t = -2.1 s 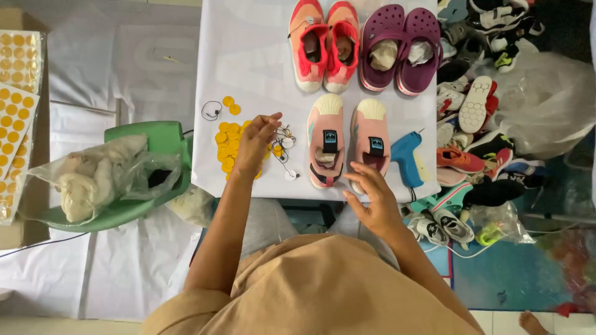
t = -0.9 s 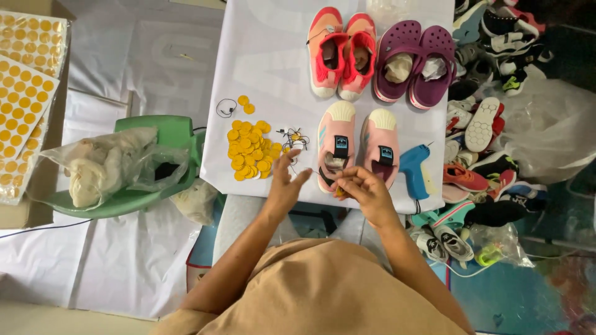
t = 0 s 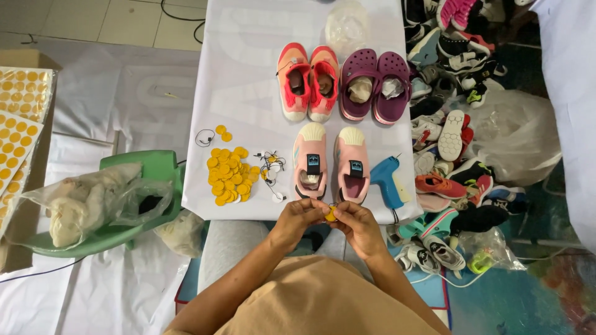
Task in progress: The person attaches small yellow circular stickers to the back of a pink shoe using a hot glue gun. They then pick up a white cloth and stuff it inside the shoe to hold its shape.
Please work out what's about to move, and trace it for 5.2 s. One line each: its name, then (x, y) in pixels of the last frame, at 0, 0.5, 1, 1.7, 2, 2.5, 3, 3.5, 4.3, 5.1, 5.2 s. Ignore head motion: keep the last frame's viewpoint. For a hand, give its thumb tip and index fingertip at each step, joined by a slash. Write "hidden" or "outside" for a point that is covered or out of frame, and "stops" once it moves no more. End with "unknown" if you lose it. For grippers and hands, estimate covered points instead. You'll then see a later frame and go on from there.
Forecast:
yellow round tag with black string: (331, 215) (332, 215) (349, 193) (372, 188) (376, 193) (371, 191) (366, 190) hidden hidden (353, 216) (354, 218)
left hand: (326, 210)/(330, 208) (325, 213)/(327, 208) (321, 198)/(327, 192) (298, 186)/(303, 182) (307, 203)/(312, 197) (327, 216)/(328, 193) (318, 203)/(323, 205) (322, 205)/(327, 202) (319, 201)/(324, 201) (304, 202)/(309, 197) (316, 209)/(321, 203)
right hand: (336, 212)/(336, 214) (336, 208)/(336, 210) (351, 187)/(351, 180) (377, 183)/(379, 171) (383, 186)/(379, 179) (342, 196)/(336, 192) (382, 180)/(373, 178) (363, 189)/(354, 197) (329, 214)/(327, 221) (358, 221)/(351, 207) (359, 221)/(352, 208)

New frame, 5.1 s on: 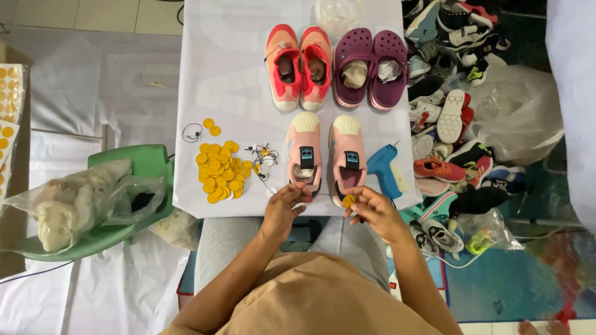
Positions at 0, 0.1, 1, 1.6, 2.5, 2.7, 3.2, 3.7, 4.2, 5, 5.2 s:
yellow round tag with black string: (348, 201) (350, 203) (318, 186) (319, 178) (315, 179) (315, 184) (317, 193) (318, 202) (320, 211) (320, 207) (321, 206)
left hand: (298, 190)/(303, 185) (310, 196)/(315, 190) (315, 194)/(315, 195) (301, 181)/(303, 172) (291, 179)/(293, 168) (296, 185)/(298, 176) (313, 216)/(312, 210) (314, 207)/(318, 212) (311, 212)/(319, 208) (312, 205)/(315, 207) (313, 206)/(316, 203)
right hand: (353, 206)/(346, 192) (354, 207)/(347, 193) (357, 193)/(354, 194) (376, 182)/(373, 183) (375, 183)/(371, 175) (377, 183)/(372, 175) (372, 187)/(367, 180) (336, 207)/(334, 186) (323, 222)/(319, 202) (326, 208)/(324, 209) (327, 208)/(324, 208)

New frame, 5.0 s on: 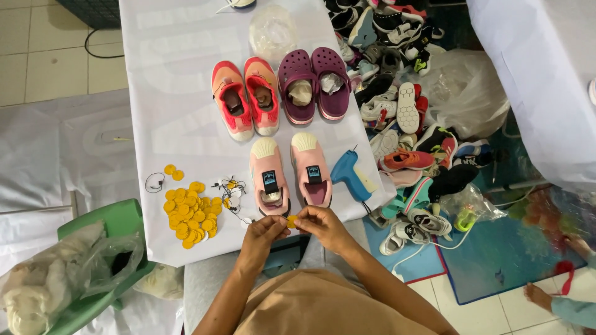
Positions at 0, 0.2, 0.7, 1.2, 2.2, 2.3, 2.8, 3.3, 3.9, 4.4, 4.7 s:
yellow round tag with black string: (292, 221) (291, 221) (292, 222) (292, 220) (295, 227) (295, 227) (294, 223) (280, 225) (283, 216) stops
left hand: (283, 222)/(288, 223) (285, 222)/(287, 219) (288, 224)/(288, 223) (287, 222)/(287, 222) (292, 227)/(290, 226) (292, 227)/(291, 225) (289, 228)/(290, 225) (275, 218)/(273, 216) (260, 211)/(264, 205) (240, 206)/(244, 199) (268, 213)/(272, 205)
right hand: (297, 222)/(295, 223) (298, 221)/(295, 222) (298, 223)/(296, 225) (298, 221)/(296, 225) (299, 223)/(297, 225) (300, 223)/(297, 225) (299, 221)/(297, 223) (310, 218)/(311, 207) (327, 201)/(326, 193) (332, 198)/(332, 191) (307, 212)/(305, 197)

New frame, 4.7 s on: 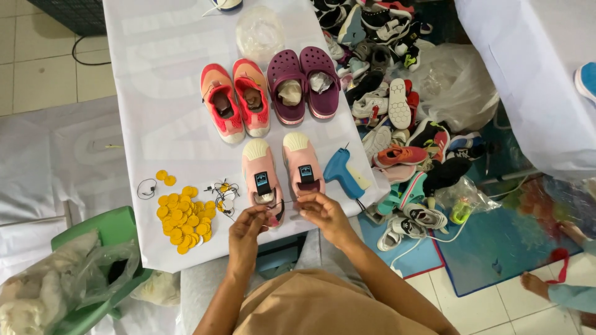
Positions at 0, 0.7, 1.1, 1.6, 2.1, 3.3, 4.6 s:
yellow round tag with black string: (277, 215) hidden hidden (290, 225) (297, 220) (280, 187) (282, 206)
left hand: (261, 216)/(265, 208) (274, 222)/(277, 211) (257, 215)/(258, 206) (235, 210)/(235, 203) (270, 220)/(272, 212) (275, 192)/(278, 190) (286, 214)/(291, 200)
right hand: (300, 214)/(298, 199) (284, 231)/(278, 219) (285, 227)/(281, 229) (291, 226)/(287, 222) (301, 228)/(287, 208) (297, 197)/(292, 183) (302, 205)/(301, 194)

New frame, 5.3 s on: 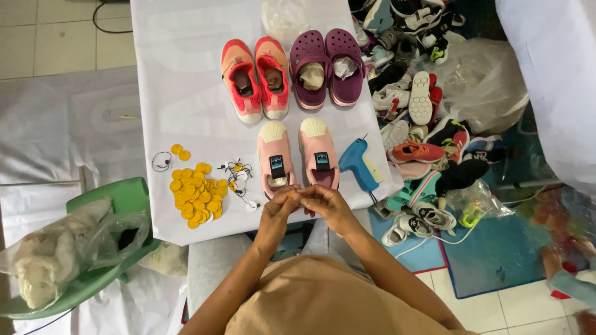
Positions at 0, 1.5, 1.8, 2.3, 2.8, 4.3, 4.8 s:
yellow round tag with black string: (295, 196) (330, 176) (332, 177) (308, 198) (327, 160) (311, 209) hidden
left hand: (297, 191)/(305, 196) (247, 187)/(253, 181) (268, 191)/(269, 182) (299, 204)/(304, 206) (272, 181)/(278, 176) (274, 184)/(281, 176) (281, 176)/(280, 167)
right hand: (304, 202)/(299, 196) (336, 176)/(335, 169) (339, 176)/(338, 169) (324, 196)/(321, 186) (344, 159)/(342, 152) (297, 187)/(294, 186) (312, 158)/(309, 157)

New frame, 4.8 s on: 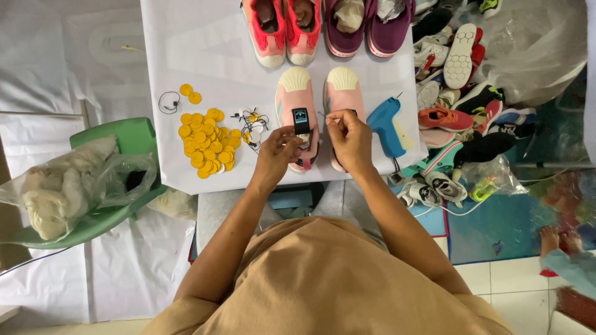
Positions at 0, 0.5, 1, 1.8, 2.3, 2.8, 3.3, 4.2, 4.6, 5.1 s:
left hand: (294, 141)/(293, 130) (294, 141)/(293, 126) (291, 143)/(293, 127) (296, 141)/(298, 127) (300, 141)/(302, 130) (308, 141)/(307, 129) (303, 138)/(302, 131) (298, 138)/(301, 126) (299, 141)/(301, 125) (301, 153)/(304, 133)
right hand: (331, 124)/(328, 122) (310, 141)/(304, 129) (308, 144)/(302, 129) (305, 146)/(301, 127) (304, 143)/(299, 126) (309, 139)/(302, 125) (307, 132)/(299, 127) (306, 131)/(301, 128) (305, 133)/(302, 129) (305, 143)/(304, 141)

